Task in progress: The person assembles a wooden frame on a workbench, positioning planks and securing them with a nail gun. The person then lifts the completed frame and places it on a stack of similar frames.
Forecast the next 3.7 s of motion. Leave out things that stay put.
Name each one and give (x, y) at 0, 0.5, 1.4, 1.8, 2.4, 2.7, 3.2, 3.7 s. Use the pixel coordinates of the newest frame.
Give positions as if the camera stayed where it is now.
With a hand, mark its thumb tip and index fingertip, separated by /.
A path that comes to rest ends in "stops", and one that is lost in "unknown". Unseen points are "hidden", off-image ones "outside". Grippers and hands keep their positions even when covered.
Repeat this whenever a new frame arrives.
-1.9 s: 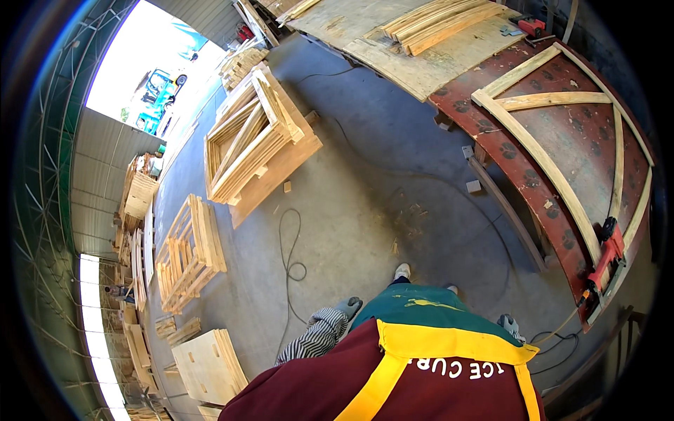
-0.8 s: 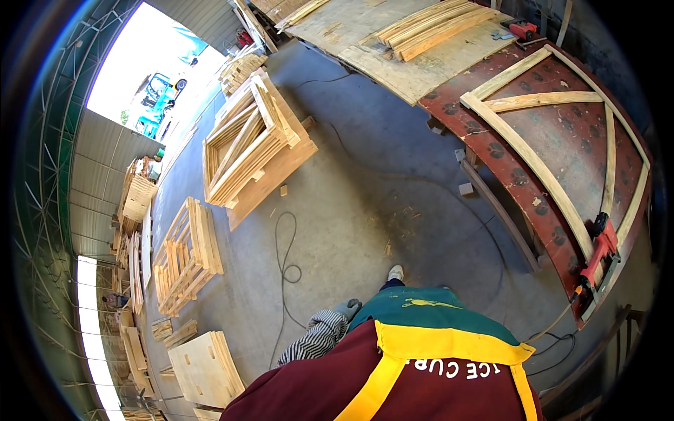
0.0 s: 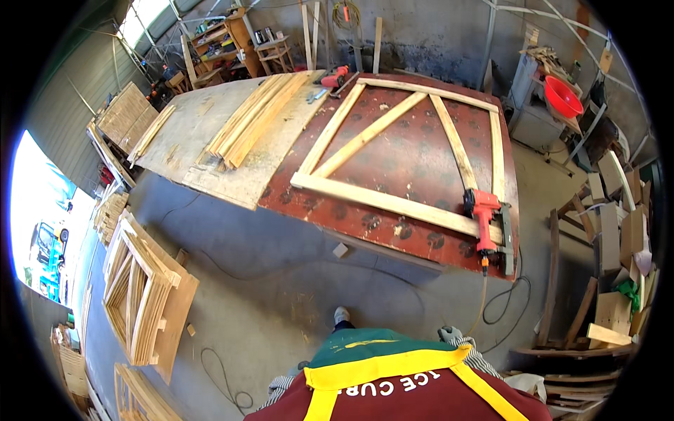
left hand: (310, 363)/(311, 363) (308, 309)/(308, 310) (279, 312)/(281, 317) (222, 276)/(226, 282) (217, 186)/(228, 189) (227, 168)/(237, 170) (233, 166)/(239, 171) (236, 168)/(242, 176)
right hand: (440, 330)/(440, 335) (461, 278)/(468, 274) (373, 223)/(379, 217) (317, 222)/(326, 215) (282, 193)/(293, 190) (267, 190)/(279, 192) (242, 157)/(260, 156) (243, 159)/(261, 157)

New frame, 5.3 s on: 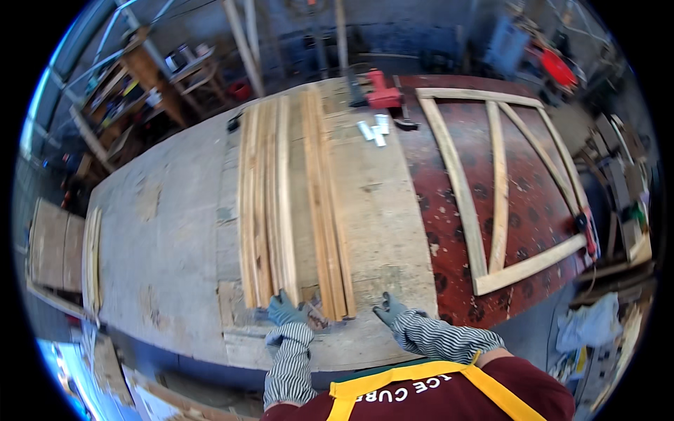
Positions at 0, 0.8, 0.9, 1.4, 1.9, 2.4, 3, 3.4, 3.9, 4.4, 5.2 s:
pale wooden plank: (284, 195) (284, 195) (284, 195) (284, 195) (286, 197) (289, 191) (313, 234) (329, 226) (452, 191) (460, 188) (468, 182)
wooden plank with dark speckles: hidden hidden hidden hidden hidden hidden hidden (316, 235) (395, 239) (450, 226) (514, 192)
left hand: (304, 306)/(281, 293) (304, 307)/(280, 294) (304, 306)/(280, 293) (306, 304)/(284, 291) (305, 305)/(290, 289) (304, 294)/(290, 281) (334, 319)/(344, 307) (355, 317)/(349, 311) (426, 343)/(406, 330) (464, 338)/(445, 325) (506, 304)/(491, 291)
right hand: (373, 310)/(386, 293) (369, 312)/(382, 297) (368, 313)/(381, 297) (376, 313)/(387, 297) (376, 314)/(387, 299) (378, 318)/(388, 303) (332, 304)/(344, 282) (359, 286)/(368, 283) (480, 258)/(480, 258) (477, 244)/(477, 248) (506, 246)/(497, 248)

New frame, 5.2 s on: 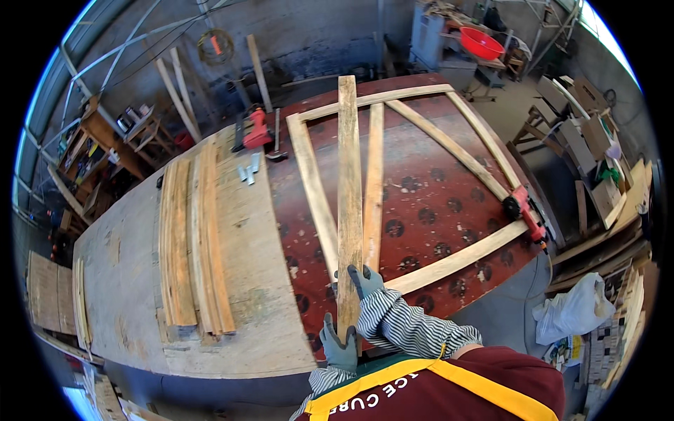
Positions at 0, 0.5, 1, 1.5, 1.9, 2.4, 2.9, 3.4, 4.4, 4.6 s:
red pneumatic nail gun with hose: (526, 210) (526, 210) (512, 209) (565, 225) (564, 269) (564, 262) (550, 250) (432, 293) (264, 299) (261, 300)
wooden plank with dark speckles: (350, 205) (448, 175) (473, 164) (486, 165) (487, 164) (486, 158) (490, 146) stops
left hand: (353, 329)/(330, 315) (464, 260)/(458, 268) (489, 226)/(485, 238) (512, 215)/(504, 223) (515, 211)/(504, 219) (514, 220)/(505, 223) (457, 250)/(455, 249) (267, 351)/(260, 350) (235, 327)/(224, 320) (235, 324)/(225, 317)
right hand: (349, 266)/(344, 268) (491, 219)/(491, 211) (517, 231)/(520, 221) (561, 240)/(561, 231) (558, 280)/(560, 275) (559, 278)/(561, 267) (554, 275)/(549, 264) (457, 318)/(446, 302) (276, 328)/(280, 306) (278, 331)/(280, 310)

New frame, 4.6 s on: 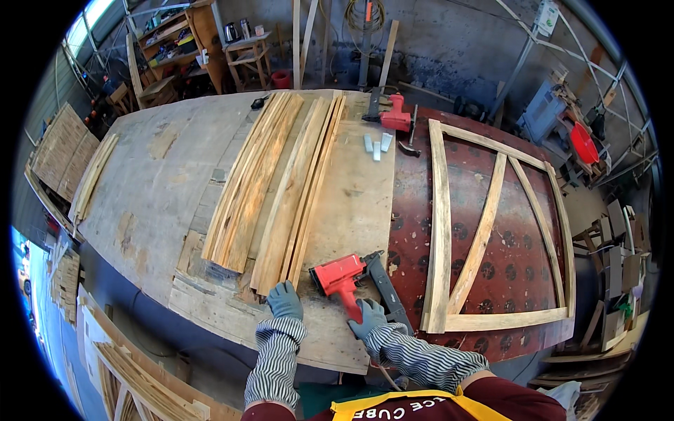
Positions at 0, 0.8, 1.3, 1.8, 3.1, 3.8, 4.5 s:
tan wooden plank: (313, 187) (334, 211) (402, 297) (430, 314) (502, 316) stops
tan wooden plank: hidden hidden (392, 289) (437, 339) (538, 367) (457, 324) (338, 228)
left hand: (294, 294)/(286, 282) (320, 310)/(322, 298) (406, 378)/(419, 372) (456, 392)/(444, 384) (546, 395)/(533, 391) (456, 419)/(447, 417) (301, 347)/(291, 321)
right hand: (349, 323)/(360, 301) (358, 307)/(358, 301) (418, 348)/(423, 328) (442, 363)/(453, 336) (559, 322)/(555, 301) (552, 315)/(555, 300) (504, 346)/(507, 330)

